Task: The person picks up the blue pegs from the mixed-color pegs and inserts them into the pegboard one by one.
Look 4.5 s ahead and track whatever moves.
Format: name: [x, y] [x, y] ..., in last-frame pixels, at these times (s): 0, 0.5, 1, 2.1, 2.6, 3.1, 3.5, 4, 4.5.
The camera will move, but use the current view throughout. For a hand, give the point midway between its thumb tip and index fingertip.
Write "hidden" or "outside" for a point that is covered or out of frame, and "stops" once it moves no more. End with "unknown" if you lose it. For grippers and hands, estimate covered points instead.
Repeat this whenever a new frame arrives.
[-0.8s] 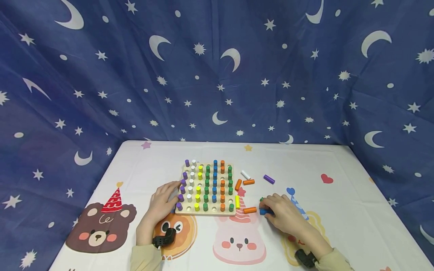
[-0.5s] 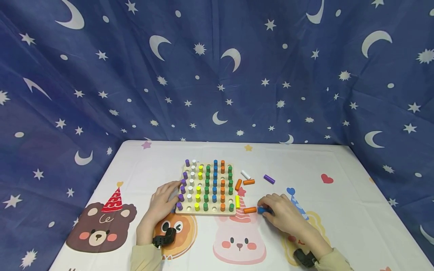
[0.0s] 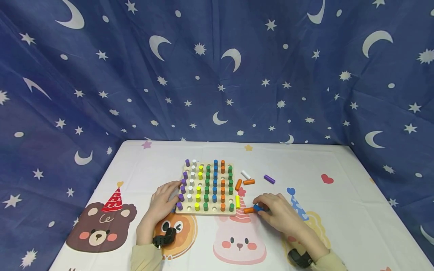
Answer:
blue wooden peg: [258, 208] [251, 206] [240, 205] [220, 201] [216, 202] [215, 205] stops
right hand: [254, 208] [249, 208] [239, 208] [218, 202] [214, 203] stops

